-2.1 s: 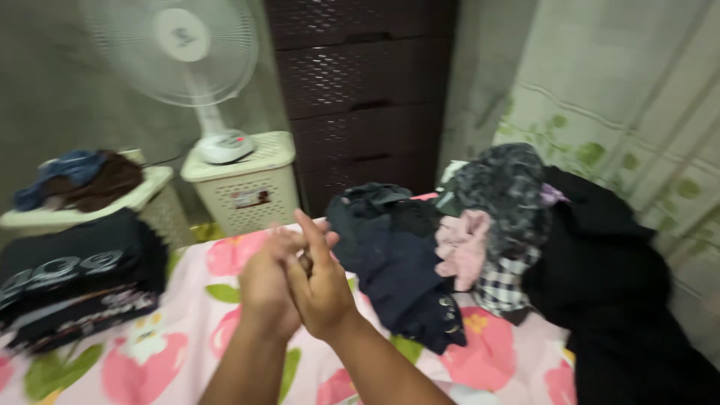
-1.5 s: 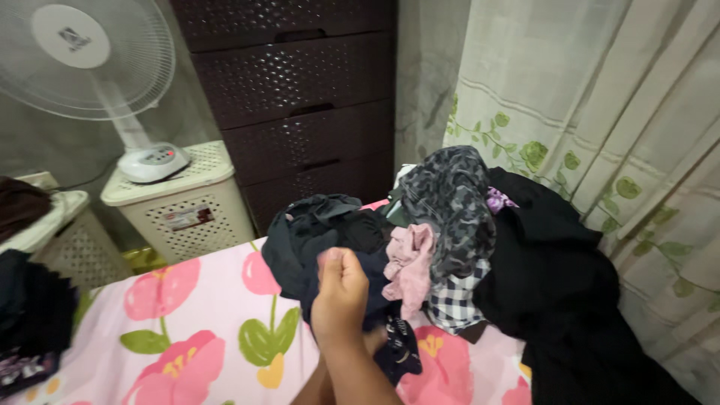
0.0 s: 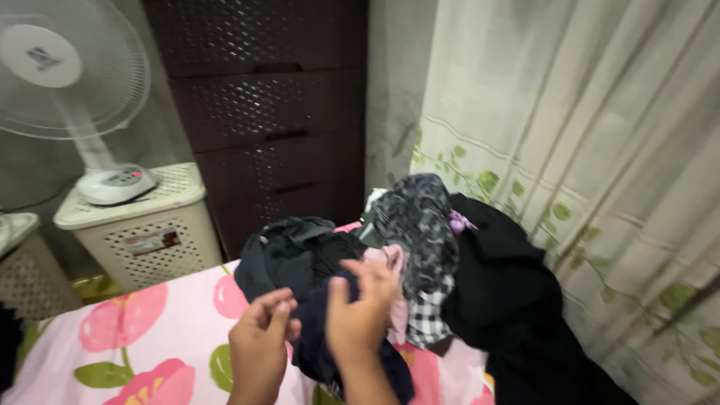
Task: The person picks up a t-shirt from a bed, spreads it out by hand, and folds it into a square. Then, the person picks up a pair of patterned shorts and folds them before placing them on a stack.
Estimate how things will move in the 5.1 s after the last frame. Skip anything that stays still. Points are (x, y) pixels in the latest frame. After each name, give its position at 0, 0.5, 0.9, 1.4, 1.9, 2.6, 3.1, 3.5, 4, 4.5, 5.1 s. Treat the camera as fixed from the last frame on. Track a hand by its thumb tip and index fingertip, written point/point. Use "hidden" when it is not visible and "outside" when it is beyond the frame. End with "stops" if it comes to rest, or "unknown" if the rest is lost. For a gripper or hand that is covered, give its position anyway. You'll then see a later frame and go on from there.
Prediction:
dark gray Honda print t-shirt: (281, 253) (281, 253) (281, 253) (281, 253) (206, 307) (183, 362) (172, 399) (164, 400) outside outside outside
gray mottled patterned garment: (416, 231) (409, 222) (432, 293) (407, 379) stops
navy blue garment: (338, 332) (316, 345) stops
left hand: (284, 306)/(287, 294) (237, 338)/(244, 325) (196, 361)/(206, 350) (182, 386)/(174, 365) outside outside outside outside/(90, 372) outside outside outside
right hand: (342, 280)/(358, 261) (409, 227)/(419, 219) (339, 201)/(351, 187) (271, 317)/(294, 288) (112, 361)/(127, 352) outside (178, 357)/(188, 345) (231, 288)/(228, 290) (242, 362)/(258, 316) outside (177, 383)/(167, 371)

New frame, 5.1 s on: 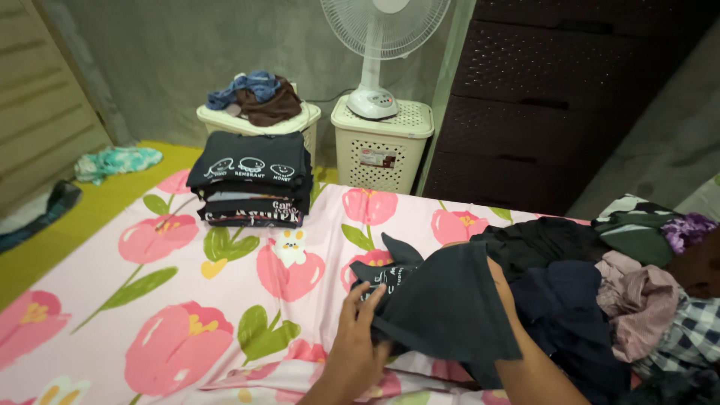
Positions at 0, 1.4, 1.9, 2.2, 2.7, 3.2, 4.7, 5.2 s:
dark gray Honda print t-shirt: (439, 304) (444, 309) (396, 253) (387, 221) (353, 286) (357, 246) (370, 291) (380, 282)
left hand: (380, 343)/(379, 286) (410, 310)/(404, 284) (263, 170)/(271, 162) (225, 137)/(234, 120) (242, 320)/(246, 315) (252, 214)/(245, 208) (207, 365)/(206, 343) (244, 254)/(245, 263)
right hand: (452, 269)/(443, 256) (507, 251)/(500, 242) (514, 218)/(513, 212) (518, 196)/(519, 180) (496, 361)/(496, 347) (472, 239)/(479, 241) (572, 360)/(569, 355) (528, 269)/(525, 264)

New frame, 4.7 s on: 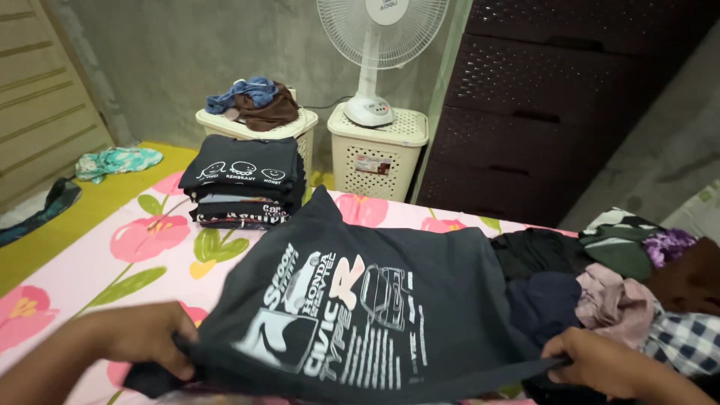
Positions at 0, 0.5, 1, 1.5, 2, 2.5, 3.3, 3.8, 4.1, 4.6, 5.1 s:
dark gray Honda print t-shirt: (354, 304) (368, 295) (360, 291) (359, 273) (354, 302) (355, 287) (361, 249) (391, 216) (419, 94) (372, 236) (371, 302)
left hand: (188, 375)/(188, 353) (232, 264)/(234, 272) (202, 294)/(200, 301) (183, 278)/(181, 288) (196, 319)/(191, 307) (193, 296)/(199, 276) (149, 186)/(150, 183) (245, 137)/(248, 136) (246, 5)/(247, 1) (191, 223)/(194, 218) (186, 341)/(192, 326)
right hand: (553, 377)/(551, 372) (513, 284)/(511, 279) (518, 292)/(517, 299) (552, 273)/(544, 281) (523, 312)/(520, 313) (522, 288)/(514, 276) (586, 220)/(580, 211) (572, 167)/(566, 163) (670, 76)/(670, 68) (586, 306)/(574, 296) (547, 399)/(539, 397)

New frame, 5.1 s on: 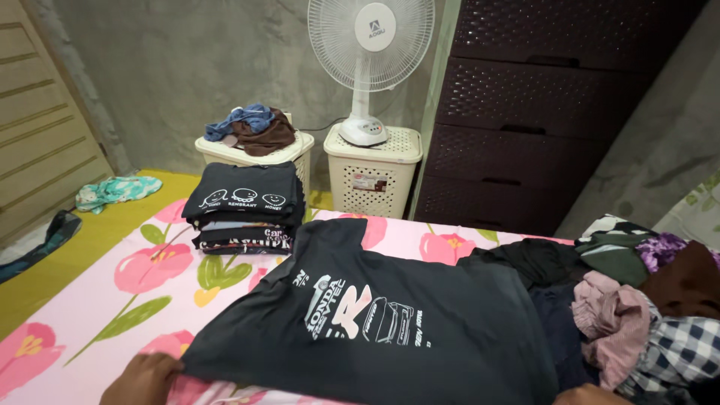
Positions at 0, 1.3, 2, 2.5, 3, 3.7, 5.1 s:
dark gray Honda print t-shirt: (371, 321) (361, 315) (384, 315) (379, 316) (363, 357) (351, 355) (349, 358)
left hand: (185, 371)/(191, 355) (253, 294)/(230, 282) (288, 255)/(270, 251) (250, 244)/(249, 252) (222, 304)/(217, 307) (250, 291)/(242, 280) (282, 315)/(284, 309)
right hand: outside (448, 306)/(458, 284) (504, 283)/(515, 286) (532, 289)/(524, 289) (528, 374)/(535, 376) (450, 357)/(453, 336) (299, 346)/(311, 340)

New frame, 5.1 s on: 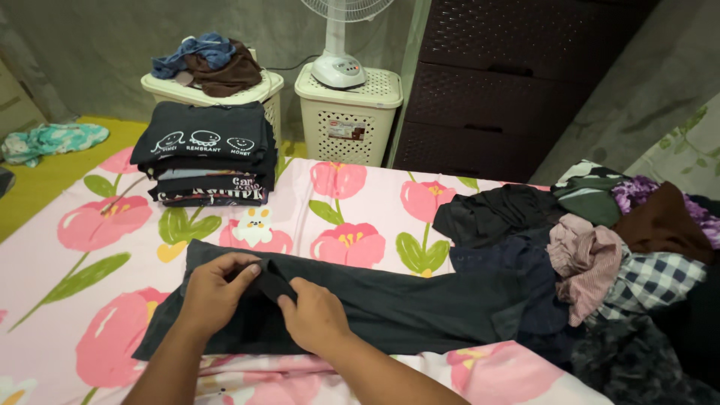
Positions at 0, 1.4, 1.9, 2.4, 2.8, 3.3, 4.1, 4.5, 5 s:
dark gray Honda print t-shirt: (332, 309) (333, 312) (354, 299) (353, 296) (357, 300) (345, 305) (298, 305) stops
left hand: (257, 271)/(259, 264) (341, 278)/(331, 256) (333, 267)/(317, 256) (506, 316)/(492, 300) (518, 353)/(518, 338) (505, 341)/(506, 325) (415, 324)/(410, 321) (357, 325)/(349, 338) (335, 333)/(325, 328)
right hand: (277, 301)/(290, 295) (490, 289)/(483, 269) (492, 250)/(496, 246) (495, 256)/(499, 243) (497, 281)/(506, 267) (489, 272)/(495, 263) (392, 242)/(391, 231) (370, 269)/(373, 257) (391, 285)/(396, 278)

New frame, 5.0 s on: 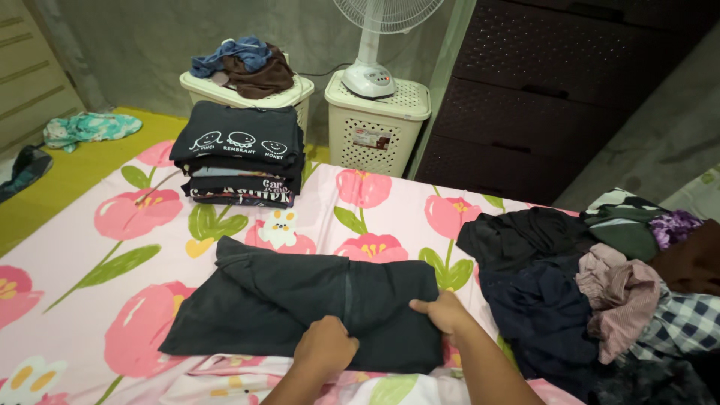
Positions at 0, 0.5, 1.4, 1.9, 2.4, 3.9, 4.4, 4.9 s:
dark gray Honda print t-shirt: (315, 309) (375, 290) (374, 287) (367, 295) (368, 293) (388, 222) (387, 273) (387, 273)
left hand: (353, 341)/(342, 335) (360, 345)/(355, 322) (332, 268)/(342, 277) (320, 285)/(309, 270) (366, 290)/(360, 259) (304, 282)/(290, 273) (365, 293)/(363, 274) (398, 268)/(385, 230)
right hand: (411, 299)/(415, 292) (485, 262)/(503, 248) (351, 285)/(354, 270) (395, 291)/(418, 262) (365, 284)/(380, 256) (395, 253)/(389, 237) (369, 294)/(370, 280) (396, 259)/(413, 238)

